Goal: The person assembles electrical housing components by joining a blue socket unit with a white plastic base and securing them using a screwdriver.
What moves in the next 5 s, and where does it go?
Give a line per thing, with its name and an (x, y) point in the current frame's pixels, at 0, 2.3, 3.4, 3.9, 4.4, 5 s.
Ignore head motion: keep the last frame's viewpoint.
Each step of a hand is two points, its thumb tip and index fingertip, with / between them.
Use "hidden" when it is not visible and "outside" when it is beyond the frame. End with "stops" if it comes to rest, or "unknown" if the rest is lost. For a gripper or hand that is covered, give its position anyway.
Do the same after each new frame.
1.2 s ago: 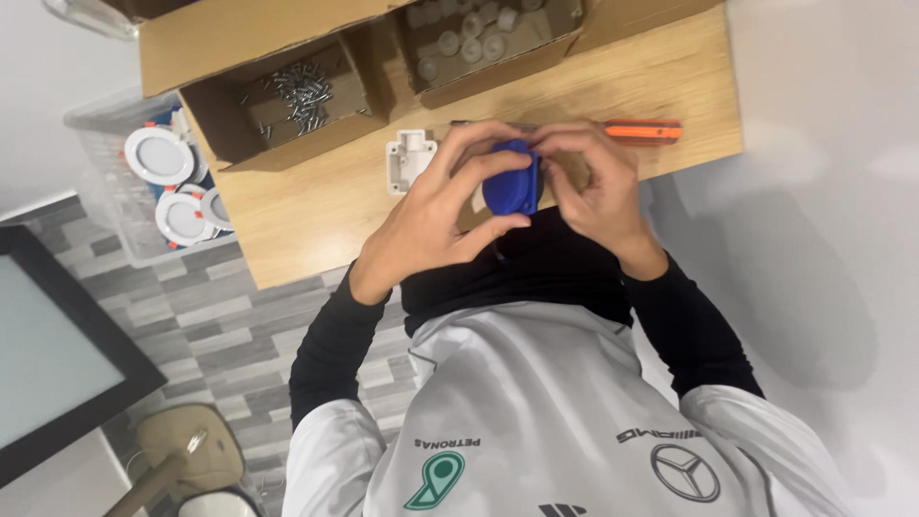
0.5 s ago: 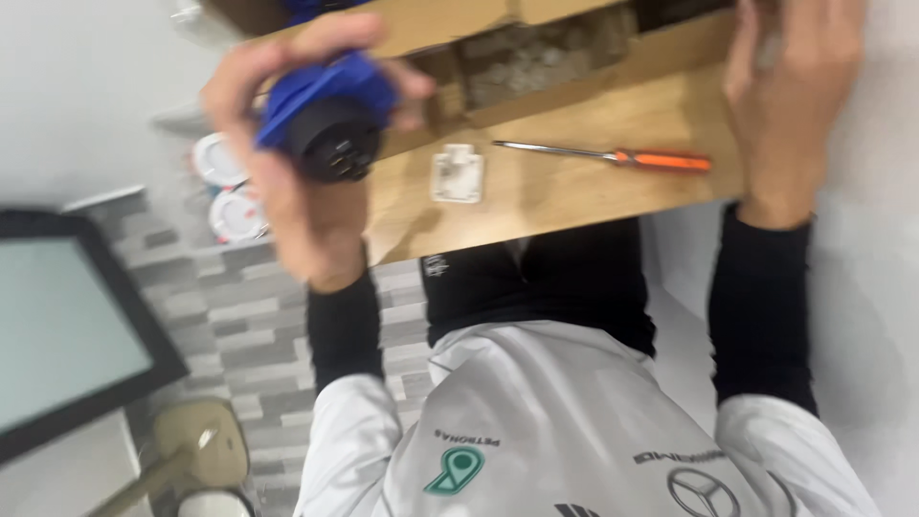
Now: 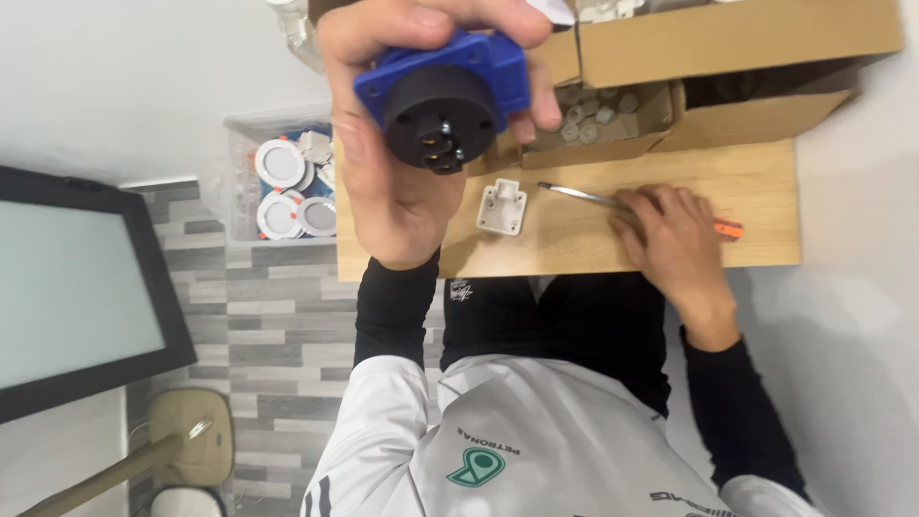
blue socket unit with flip lid: (442, 101) outside (309, 10) (331, 24) outside (423, 31)
metal screwdriver shaft: (586, 195) (459, 22) (466, 48) (505, 34) (470, 0) (503, 71)
left hand: (352, 119)/(437, 42) outside outside outside outside (390, 28)/outside
right hand: (614, 222)/(619, 196) (626, 28)/(587, 21) (626, 22)/(605, 16) (654, 2)/outside outside (634, 67)/(593, 46)

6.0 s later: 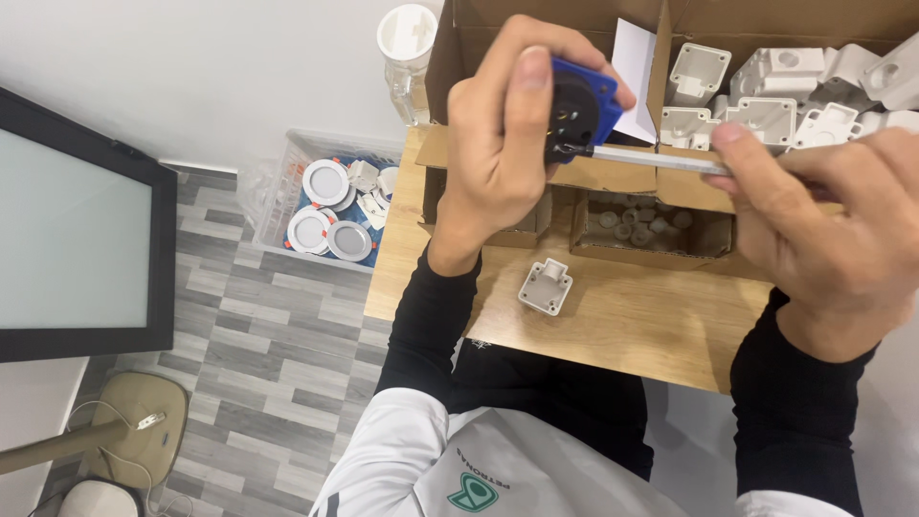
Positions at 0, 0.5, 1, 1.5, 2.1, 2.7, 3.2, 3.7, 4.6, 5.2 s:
blue socket unit with flip lid: (577, 109) (572, 104) (488, 42) (455, 9) (522, 60) (651, 115) (682, 123) (669, 139) (675, 143) (660, 127)
orange screwdriver handle: hidden hidden hidden hidden hidden (781, 220) (779, 194) (836, 178) (749, 199) (769, 181)
metal screwdriver shaft: (658, 159) (645, 163) (717, 132) (774, 181) (848, 164) (651, 271) (658, 256) outside (628, 246) (714, 255)
left hand: (540, 55)/(595, 71) (535, 65)/(585, 57) (456, 62)/(442, 11) (430, 5)/outside (583, 109)/outside (663, 165)/(711, 36) (677, 169)/(749, 37) (660, 98)/(743, 25) (676, 108)/(733, 57) (681, 124)/(709, 41)
right hand: (713, 165)/(718, 134) (698, 177)/(711, 171) (763, 151)/(784, 146) (828, 194)/(840, 159) (891, 195)/(879, 154) (650, 201)/(724, 121) (670, 179)/(738, 84) (813, 158)/(758, 107) (629, 178)/(718, 89) (680, 211)/(705, 97)

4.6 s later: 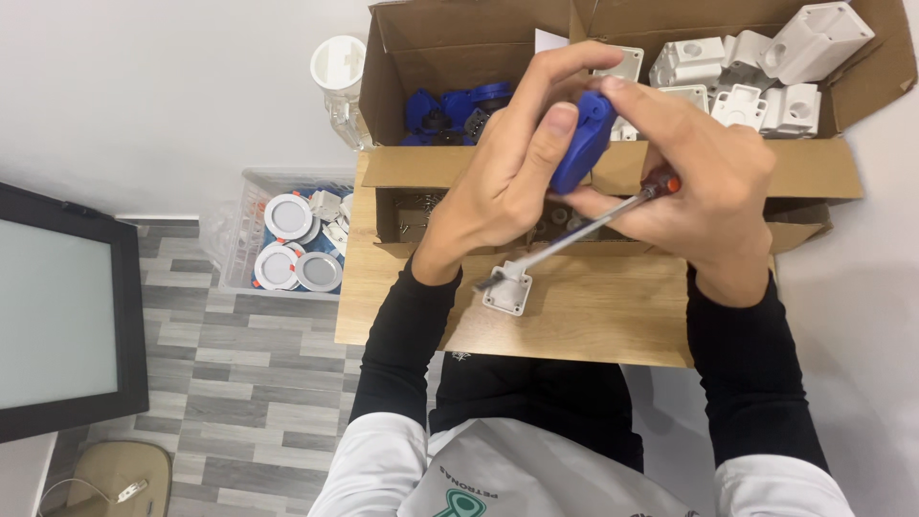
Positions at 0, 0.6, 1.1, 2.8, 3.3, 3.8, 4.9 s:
blue socket unit with flip lid: (583, 141) (568, 128) (585, 129) hidden hidden hidden hidden
orange screwdriver handle: (661, 184) (675, 165) (695, 158) (617, 248) (692, 217) (648, 243) hidden
metal screwdriver shaft: (563, 241) (639, 239) (703, 193) (491, 318) (588, 183) (680, 239) hidden
left hand: (565, 110)/(616, 58) (578, 124)/(595, 46) (618, 151)/(601, 65) unknown
right hand: (555, 178)/(615, 88) (602, 203)/(608, 96) (617, 132)/(624, 84) (509, 323)/(508, 281) (616, 215)/(629, 218) (680, 259)/(685, 247) unknown

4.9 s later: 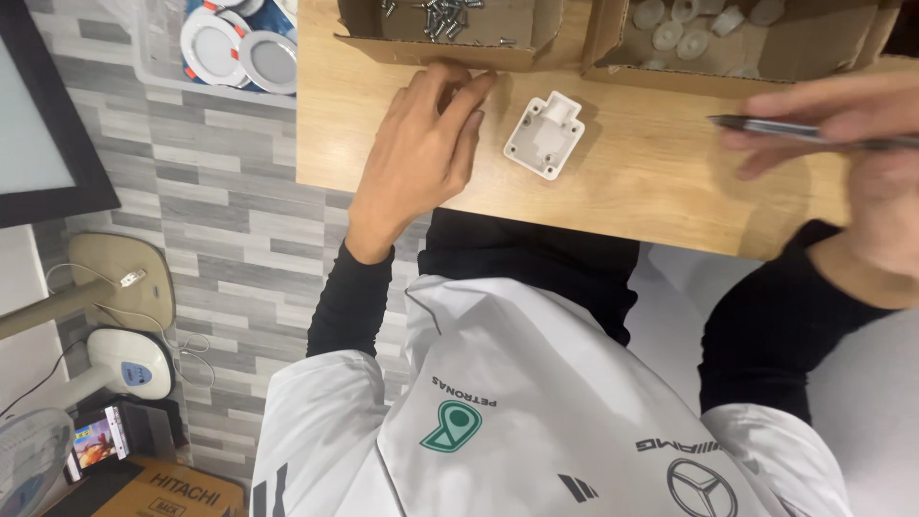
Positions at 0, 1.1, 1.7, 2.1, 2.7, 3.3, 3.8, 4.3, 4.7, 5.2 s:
white plastic housing base: (544, 136) (622, 158) (621, 144) (622, 148) stops
metal screwdriver shaft: hidden (750, 229) (725, 220) (719, 226) (717, 223) (716, 227) (709, 235) (696, 239) stops
left hand: (474, 114)/(487, 79) (617, 195)/(605, 126) (613, 178)/(610, 115) (612, 182)/(610, 115) (612, 185)/(612, 117) (612, 185)/(612, 118) (606, 181)/(611, 117) (584, 175)/(613, 121) (601, 181)/(610, 122) (608, 187)/(611, 122)

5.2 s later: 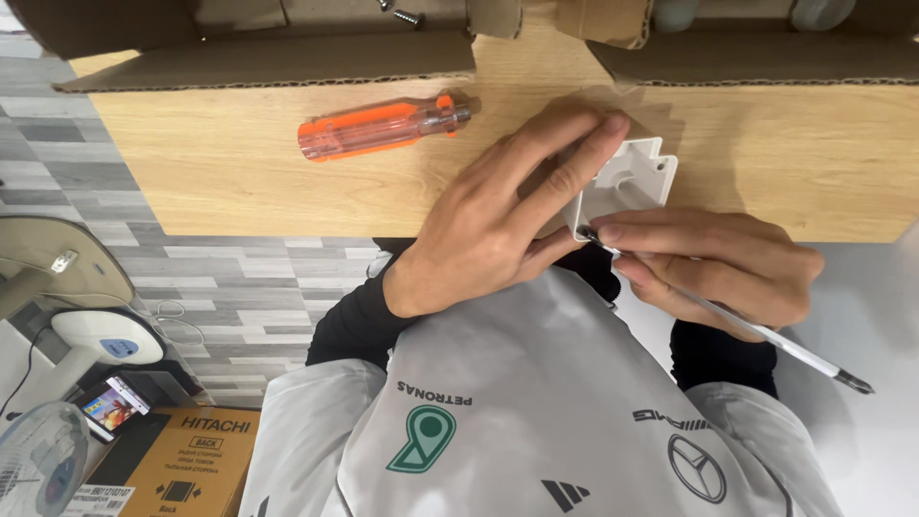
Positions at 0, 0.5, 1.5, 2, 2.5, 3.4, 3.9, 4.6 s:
right hand: (613, 259)/(646, 269) (618, 275)/(642, 278) (634, 265)/(635, 257) (635, 254)/(638, 247) (636, 264)/(642, 262) (639, 276)/(645, 267) (625, 271)/(636, 259) (632, 258)/(648, 271)

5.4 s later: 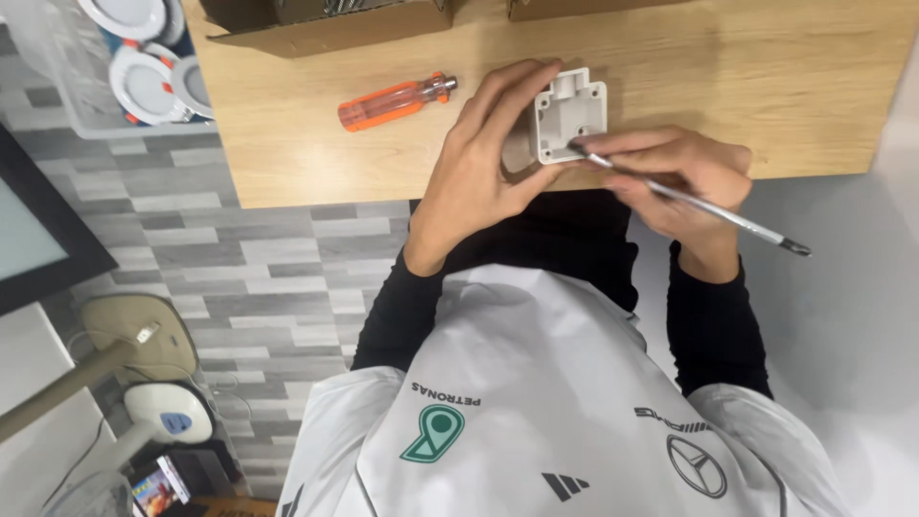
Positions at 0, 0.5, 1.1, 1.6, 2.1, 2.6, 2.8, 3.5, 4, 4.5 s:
white plastic housing base: (570, 118) (555, 142) (550, 157) (553, 165) stops
metal screwdriver shaft: (689, 200) (730, 211) (710, 234) (652, 260) (631, 262) (637, 261) (638, 259) (638, 262) (639, 259) (642, 252)
left hand: (575, 154)/(558, 66) (557, 185)/(522, 97) (541, 197)/(542, 119) (559, 199)/(546, 134) (556, 196)/(548, 130) (554, 199)/(549, 131) (559, 198)/(548, 132) stops
right hand: (604, 179)/(608, 161) (690, 188)/(696, 157) (653, 199)/(655, 182) (592, 200)/(579, 215) (583, 194)/(566, 214) (578, 198)/(565, 221) (579, 195)/(567, 214) (575, 200)/(562, 223) (579, 197)/(562, 218) (583, 189)/(562, 210)

